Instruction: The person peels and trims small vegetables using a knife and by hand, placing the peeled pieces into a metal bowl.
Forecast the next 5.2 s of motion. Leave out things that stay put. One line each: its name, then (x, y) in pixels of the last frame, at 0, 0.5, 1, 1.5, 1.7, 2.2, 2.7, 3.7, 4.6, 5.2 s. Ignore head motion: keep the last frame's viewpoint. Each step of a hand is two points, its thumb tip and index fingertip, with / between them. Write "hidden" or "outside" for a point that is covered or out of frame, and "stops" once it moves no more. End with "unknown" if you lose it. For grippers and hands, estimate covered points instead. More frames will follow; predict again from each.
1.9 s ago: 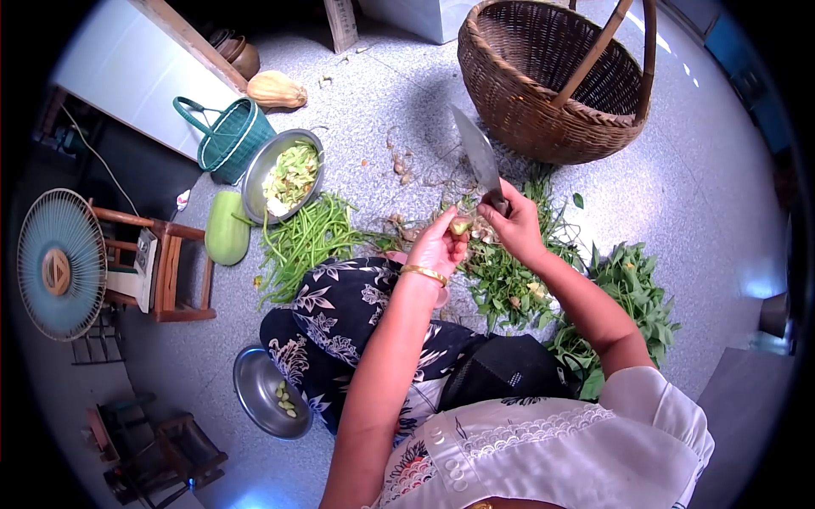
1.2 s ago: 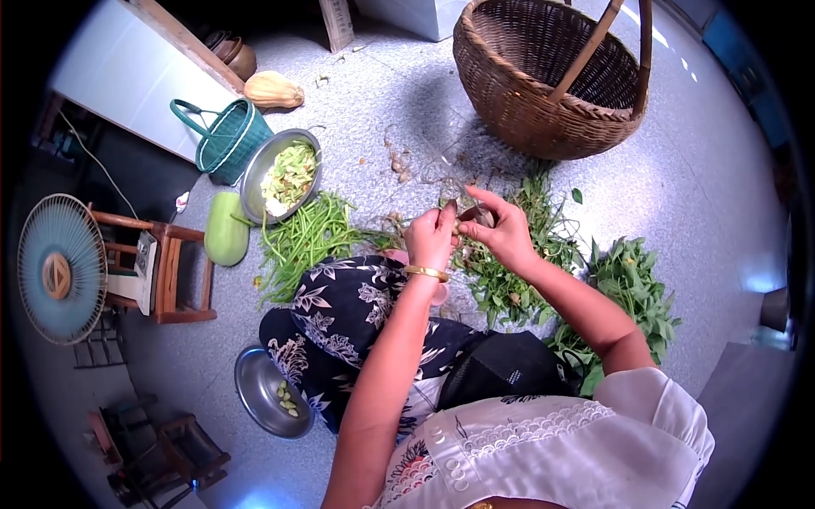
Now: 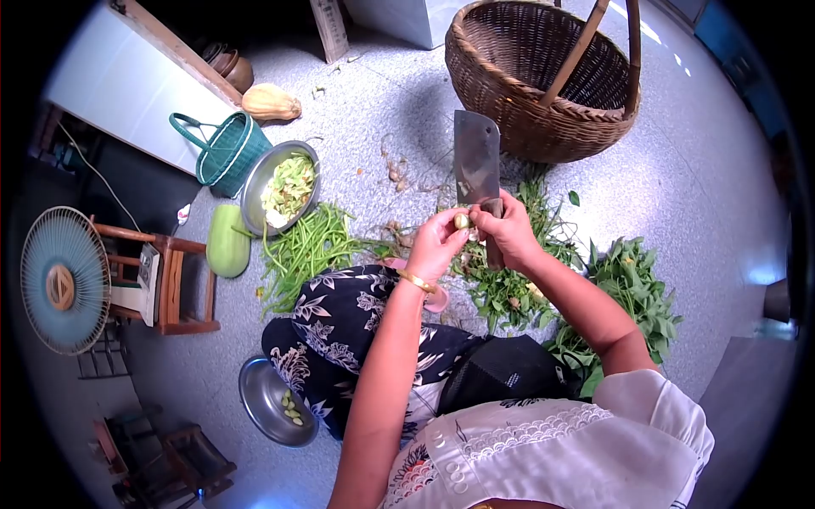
steel cleaver with dark handle: (478, 165) (490, 159) (481, 163) (466, 163) (474, 158) (488, 154) (471, 164) (451, 216) (396, 209) (412, 122)
small pale green shallot bulb: (461, 221) (466, 218) (464, 224) (453, 221) (452, 218) (443, 209) (456, 210) hidden hidden hidden
left hand: (467, 233)/(467, 210) (465, 225)/(467, 203) (455, 218)/(458, 211) (463, 225)/(463, 209) (457, 224)/(458, 205) (439, 216)/(441, 196) (453, 220)/(450, 198) (234, 361)/(231, 358) (238, 330)/(236, 323) (401, 212)/(405, 229)
right hand: (472, 212)/(478, 204) (485, 205)/(488, 196) (476, 208)/(479, 197) (466, 219)/(467, 200) (475, 210)/(474, 193) (486, 205)/(488, 188) (469, 217)/(472, 196) (466, 241)/(468, 233) (420, 222)/(414, 210) (426, 171)/(425, 163)

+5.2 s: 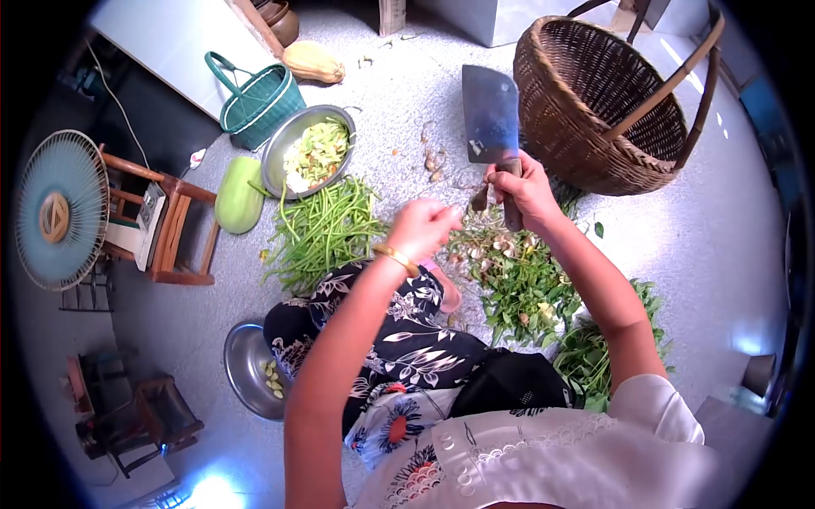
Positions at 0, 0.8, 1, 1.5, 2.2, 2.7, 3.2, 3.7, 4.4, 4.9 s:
steel cleaver with dark handle: (492, 122) (538, 229) (501, 254) (488, 268) (492, 268) (530, 215) (547, 212) (490, 256) (512, 226) (544, 197)
small brown-skinned shallot bulb: (479, 200) (477, 210) hidden hidden hidden (505, 245) (469, 219) (480, 230) (493, 245) (483, 229)
left hand: (459, 212)/(455, 229) (474, 217)/(486, 211) (490, 234)/(502, 222) (498, 262)/(492, 229) (480, 253)/(483, 225) (514, 262)/(511, 230) (470, 229)/(474, 201) (461, 223)/(469, 209) (491, 247)/(489, 236) (483, 241)/(481, 215)
right hand: (493, 176)/(493, 167) (547, 262)/(549, 231) (540, 266)/(538, 239) (526, 274)/(528, 249) (528, 277)/(532, 248) (546, 253)/(541, 253) (557, 254)/(550, 242) (522, 270)/(521, 243) (531, 260)/(525, 241) (540, 241)/(533, 251)

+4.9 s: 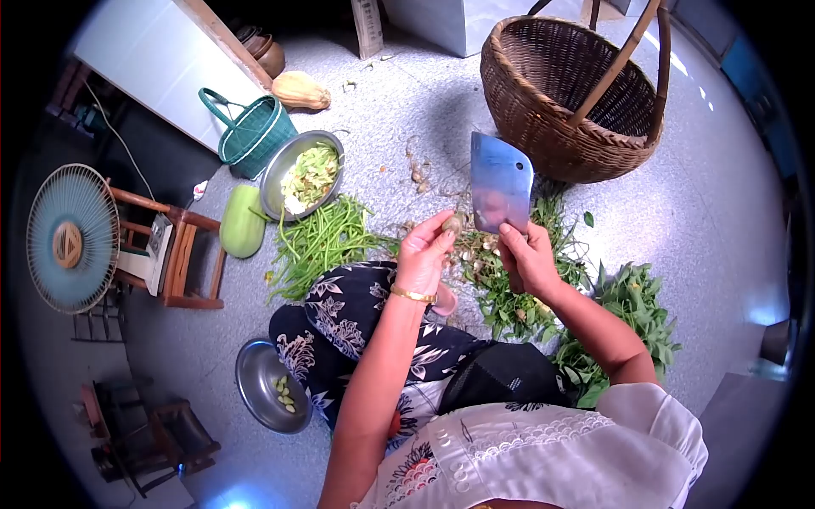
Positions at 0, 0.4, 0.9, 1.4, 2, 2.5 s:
steel cleaver with dark handle: (502, 186) (484, 189) (472, 204) (434, 260) (435, 263) (434, 269)
left hand: (452, 234)/(449, 212) (448, 233)/(450, 222) (445, 232)/(448, 222) (413, 237)/(438, 224) (448, 252)/(453, 232) (426, 234)/(443, 229)
right hand: (504, 226)/(500, 237) (486, 235)/(480, 238) (486, 244)/(483, 222) (475, 262)/(469, 238) (477, 262)/(469, 237) (475, 266)/(465, 244)

